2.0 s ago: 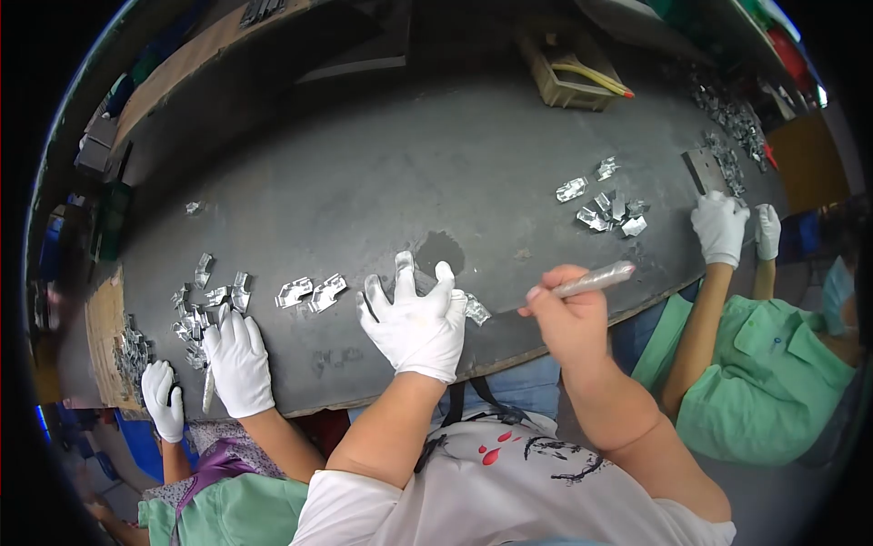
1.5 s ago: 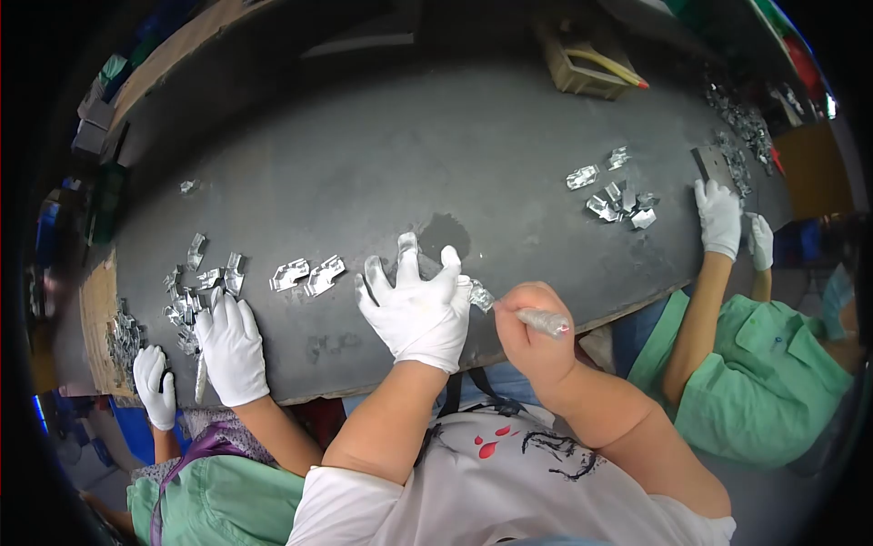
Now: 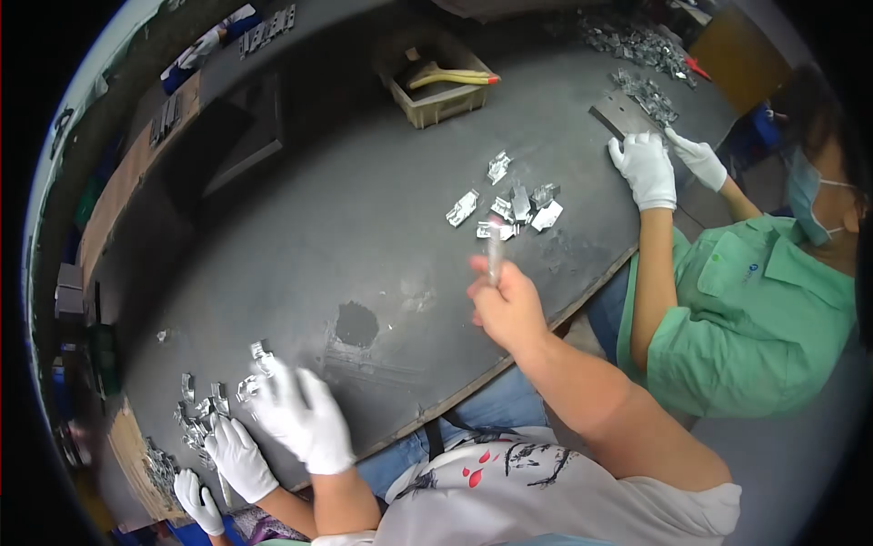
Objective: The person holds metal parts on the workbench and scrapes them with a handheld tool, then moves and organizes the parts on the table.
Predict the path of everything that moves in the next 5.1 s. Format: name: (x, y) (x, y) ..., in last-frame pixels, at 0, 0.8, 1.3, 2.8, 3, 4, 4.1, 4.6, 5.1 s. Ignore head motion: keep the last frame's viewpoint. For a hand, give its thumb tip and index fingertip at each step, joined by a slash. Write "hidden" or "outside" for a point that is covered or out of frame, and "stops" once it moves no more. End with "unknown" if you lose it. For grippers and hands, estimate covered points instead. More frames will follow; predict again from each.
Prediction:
metal file with wrapped handle: (494, 259) (484, 341) (438, 357) (485, 326) (465, 342) (504, 318) (459, 295) (446, 200) (450, 299)
shiny metal bracket: (262, 355) (247, 344) stops
shiny metal bracket: (494, 231) (408, 371) (417, 369) (417, 369) (417, 367) (275, 382) stops
left hand: (305, 378)/(276, 360) (371, 370)/(348, 350) (381, 364)/(367, 347) (381, 359)/(376, 356) (382, 361)/(377, 357) (348, 389)/(337, 366) (374, 389)/(359, 364) (377, 383)/(356, 363) (372, 383)/(349, 365)
right hand: (474, 284)/(470, 267) (447, 349)/(449, 330) (404, 371)/(406, 362) (454, 333)/(459, 324) (432, 356)/(435, 343) (484, 321)/(479, 303) (473, 302)/(468, 279) (442, 205)/(456, 197) (448, 309)/(444, 283)

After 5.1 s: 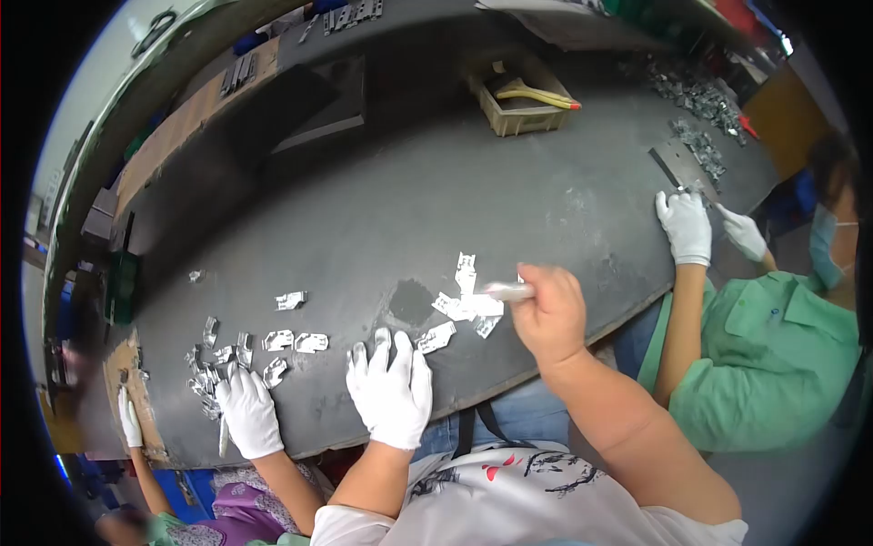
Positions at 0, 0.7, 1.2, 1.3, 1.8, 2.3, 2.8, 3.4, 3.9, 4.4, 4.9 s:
metal file with wrapped handle: (516, 291) (521, 305) (507, 248) (517, 239) (514, 251) (480, 232) (471, 309) (456, 208) (523, 223) (534, 292) (557, 202)
shiny metal bracket: (435, 337) (432, 342) (439, 362) (440, 366) (444, 375) (444, 365) (446, 361) stops
shiny metal bracket: (452, 307) (467, 280) stops
shiny metal bracket: (467, 272) (474, 234) stops
shiny metal bracket: hidden hidden hidden hidden hidden hidden hidden hidden (525, 294) (530, 285) (520, 277)
left hand: (417, 360)/(399, 338) (431, 347)/(398, 326) (429, 344)/(418, 326) (428, 347)/(416, 337) (424, 362)/(416, 350) (424, 355)/(412, 330) stops
right hand: (512, 299)/(513, 275) (505, 325)/(508, 313) (511, 269)/(519, 256) (514, 257)/(521, 256) (513, 270)/(521, 267) (485, 249)/(491, 245) (485, 318)/(483, 305) (447, 218)/(465, 210) (511, 247)/(524, 239) (540, 307)/(547, 282) (540, 217)/(553, 211)

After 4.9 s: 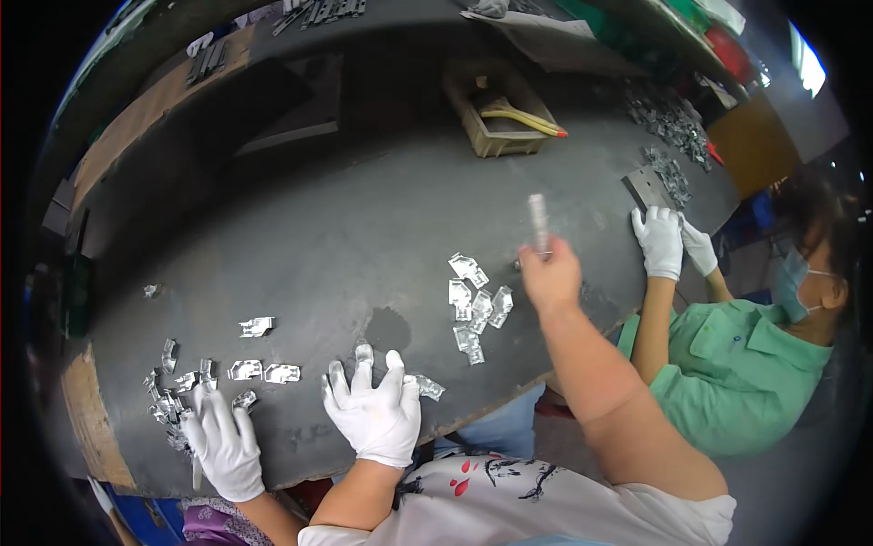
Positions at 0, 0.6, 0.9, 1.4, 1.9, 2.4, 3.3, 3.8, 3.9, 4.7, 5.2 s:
metal file with wrapped handle: (540, 232) (497, 234) (537, 318) (448, 391) (461, 386) (477, 334) (511, 355) (405, 442) (489, 398) (558, 369) (460, 398)
shiny metal bracket: (428, 388) (428, 386) (427, 380) (421, 375) (425, 375) (430, 378) (430, 378) (428, 374) (429, 378) (184, 342) (184, 342)
shiny metal bracket: (468, 344) (468, 344) (468, 344) (468, 344) (468, 344) (468, 344) (468, 344) (468, 344) (468, 344) (478, 358) (424, 393)
shiny metal bracket: (521, 262) (492, 269) (483, 253) stops
left hand: (407, 382)/(394, 358) (406, 383)/(393, 358) (404, 378)/(392, 359) (404, 370)/(392, 354) (404, 370)/(390, 353) (405, 368)/(392, 352) (401, 368)/(394, 356) (402, 367)/(392, 356) (403, 365)/(395, 362) (453, 343)/(439, 335) (407, 374)/(394, 360)
right hand: (524, 247)/(534, 240) (491, 251)/(494, 240) (508, 335)/(509, 318) (426, 385)/(425, 383) (426, 385)/(430, 376) (439, 350)/(441, 351) (474, 366)/(479, 355) (419, 427)/(405, 416) (455, 400)/(454, 388) (536, 371)/(546, 347) (434, 403)/(439, 394)

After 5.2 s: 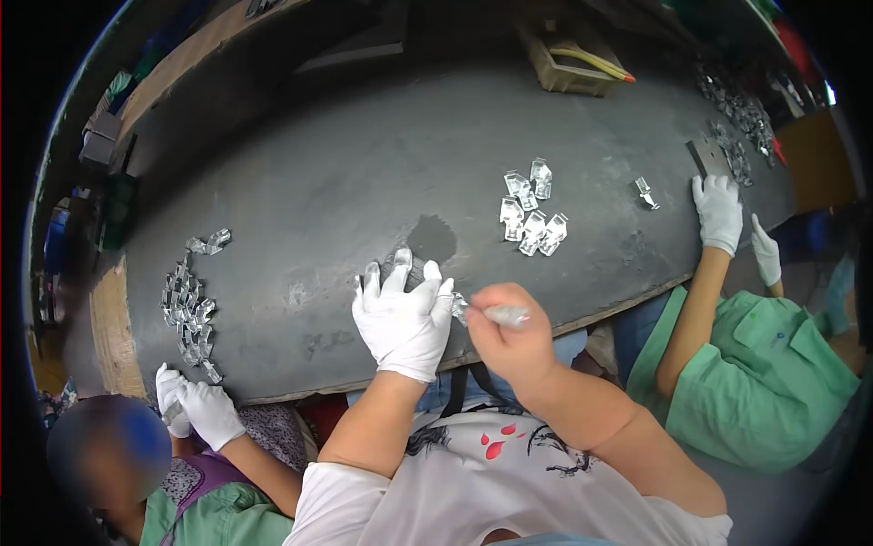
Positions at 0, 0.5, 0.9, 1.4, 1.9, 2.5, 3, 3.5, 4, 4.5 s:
metal file with wrapped handle: (496, 314) (518, 275) (517, 333) (565, 286) (428, 370) (616, 320) (617, 312) (534, 316) (521, 288) (536, 286)
shiny metal bracket: (458, 307) (463, 310) (463, 309) (464, 308) (456, 302) (310, 291) (228, 264) stops
shiny metal bracket: (511, 218) (511, 218) (511, 218) (511, 218) (511, 218) (511, 218) (496, 248) (465, 312) stops
left hand: (444, 286)/(432, 270) (443, 283)/(433, 268) (443, 285)/(433, 269) (440, 279)/(433, 267) (443, 286)/(433, 275) (319, 271)/(315, 262) (498, 224)/(480, 202) (449, 287)/(438, 275) stops
right hand: (467, 316)/(474, 305) (477, 295)/(484, 289) (481, 326)/(485, 316) (532, 279)/(544, 264) (428, 352)/(429, 344) (578, 301)/(591, 295) (580, 303)/(595, 285) (494, 322)/(506, 295) (497, 284)/(505, 268) (507, 285)/(519, 266)

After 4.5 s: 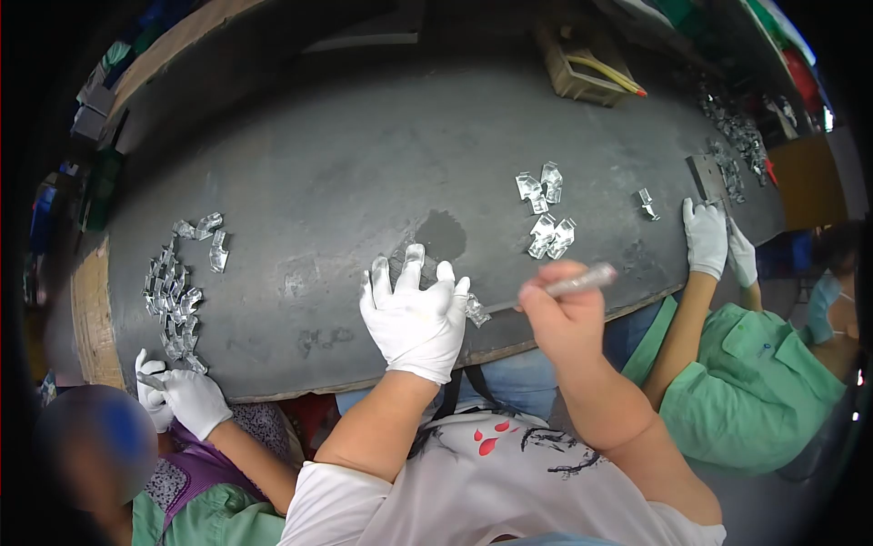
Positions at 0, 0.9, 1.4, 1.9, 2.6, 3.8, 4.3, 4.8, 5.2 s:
metal file with wrapped handle: (554, 289) (568, 298) (503, 346) (661, 307) (662, 320) (531, 321) (557, 307) (582, 301) (555, 324)
shiny metal bracket: (475, 310) (476, 310) (398, 294) (315, 277) stops
shiny metal bracket: (542, 236) (542, 236) (542, 236) (542, 236) (542, 236) (489, 296) (493, 302) stops
left hand: (457, 284)/(445, 269) (457, 285)/(448, 271) (463, 287)/(451, 273) (415, 257)/(404, 236) (461, 305)/(444, 287) (483, 277)/(469, 260) stops
right hand: (525, 288)/(538, 268) (548, 291)/(558, 275) (487, 333)/(492, 326) (634, 296)/(651, 281) (639, 308)/(663, 296) (501, 292)/(505, 283) (511, 284)/(514, 269) (541, 285)/(548, 269) (511, 298)/(514, 280)

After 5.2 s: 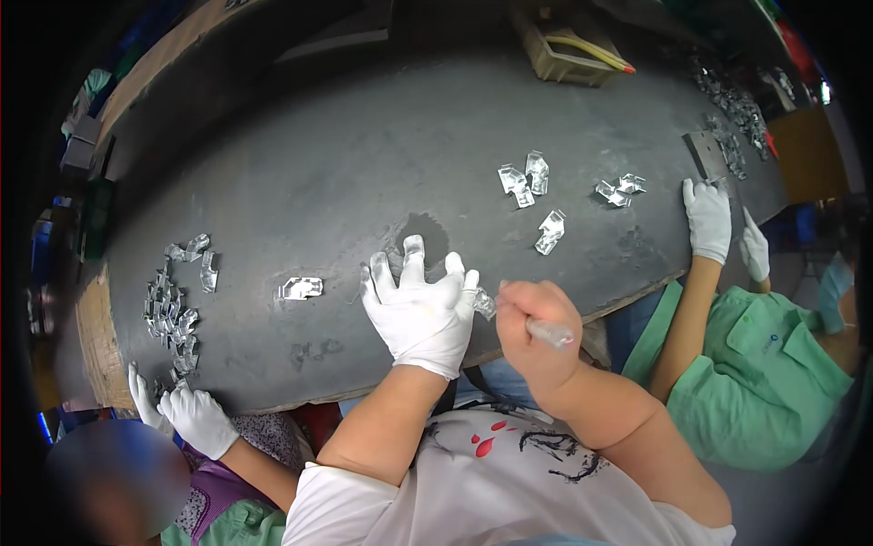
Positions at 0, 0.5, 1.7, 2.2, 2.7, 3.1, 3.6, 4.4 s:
metal file with wrapped handle: (542, 329) (561, 290) (511, 343) (626, 319) (631, 294) (589, 309) (487, 318) (530, 308)
shiny metal bracket: (483, 303) (483, 303) hidden (346, 288) (264, 281) stops
shiny metal bracket: (516, 184) (516, 184) (516, 184) (516, 184) (521, 194) (443, 316) (450, 299) (458, 305)
left hand: (468, 279)/(453, 263) (464, 278)/(455, 262) (465, 279)/(450, 264) (329, 265)/(290, 231) (511, 164)/(484, 157) (426, 285)/(413, 279) (435, 283)/(421, 263) (432, 282)/(424, 262)
right hand: (494, 304)/(494, 285) (517, 277)/(517, 264) (480, 310)/(471, 309) (592, 288)/(593, 279) (591, 286)/(601, 262) (548, 316)/(552, 281) (454, 318)/(457, 302) (479, 316)/(488, 301)

